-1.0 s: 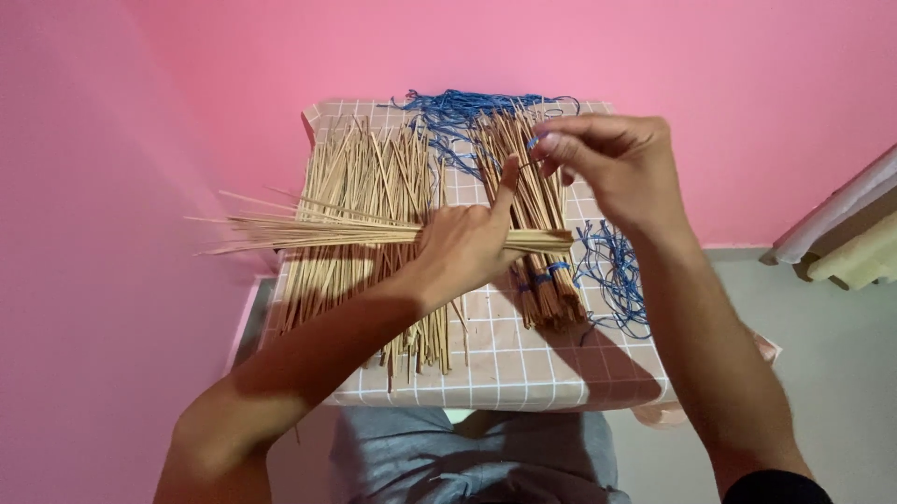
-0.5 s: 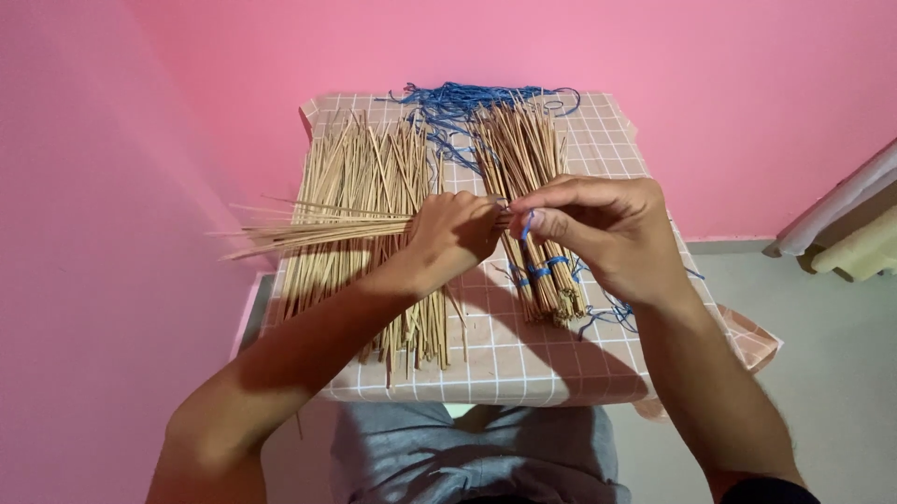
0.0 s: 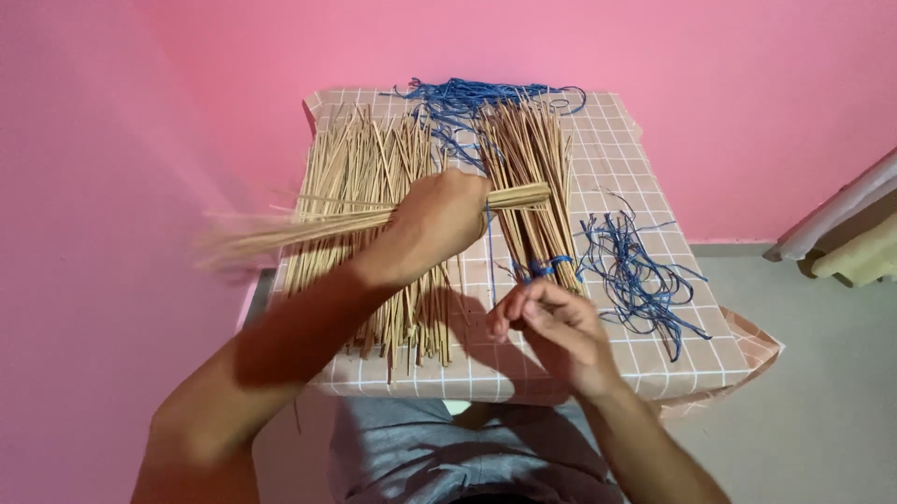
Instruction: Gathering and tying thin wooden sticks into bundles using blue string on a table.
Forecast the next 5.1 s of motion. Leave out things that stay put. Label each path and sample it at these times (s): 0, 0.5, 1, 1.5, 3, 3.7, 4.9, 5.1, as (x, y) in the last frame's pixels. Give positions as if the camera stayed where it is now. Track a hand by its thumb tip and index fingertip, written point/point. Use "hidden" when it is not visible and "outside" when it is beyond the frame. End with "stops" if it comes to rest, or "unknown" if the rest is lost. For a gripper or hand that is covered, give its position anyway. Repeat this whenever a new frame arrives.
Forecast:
bundle of thin wooden sticks: (378, 218) (360, 247) (365, 236) (371, 241) (483, 241) (479, 245) stops
piece of blue string: (488, 231) (495, 247) (485, 240) (504, 269) (531, 288) (517, 275) (511, 285) (508, 290)
left hand: (474, 223)/(469, 227) (478, 281)/(468, 281) (473, 250)/(462, 253) (484, 291)/(471, 291) (520, 277)/(545, 271) (515, 274)/(520, 264) (515, 292)/(515, 282) (505, 284)/(508, 280)
right hand: (525, 311)/(507, 322) (517, 159)/(508, 170) (496, 308)/(481, 313) (506, 207)/(493, 218) (539, 288)/(530, 292) (524, 293)/(513, 293) (507, 285)/(501, 290) (509, 296)/(506, 285)

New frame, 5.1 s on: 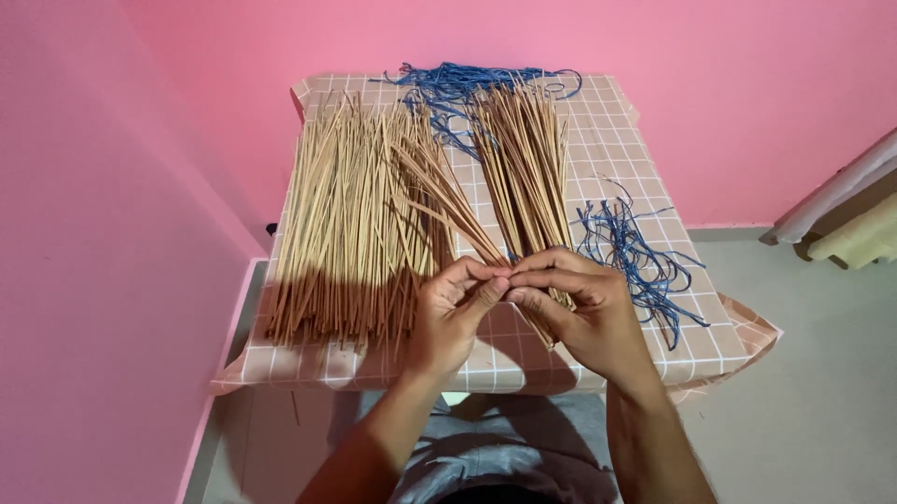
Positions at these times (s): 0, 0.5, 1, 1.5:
piece of blue string: (509, 284) (506, 285) (510, 292) (511, 308)
left hand: (505, 278)/(508, 274) (507, 281)/(501, 278) (510, 290)/(504, 282) (501, 307)/(500, 298)
right hand: (510, 291)/(506, 280) (504, 296)/(508, 282) (511, 303)/(520, 291) (517, 308)/(512, 304)

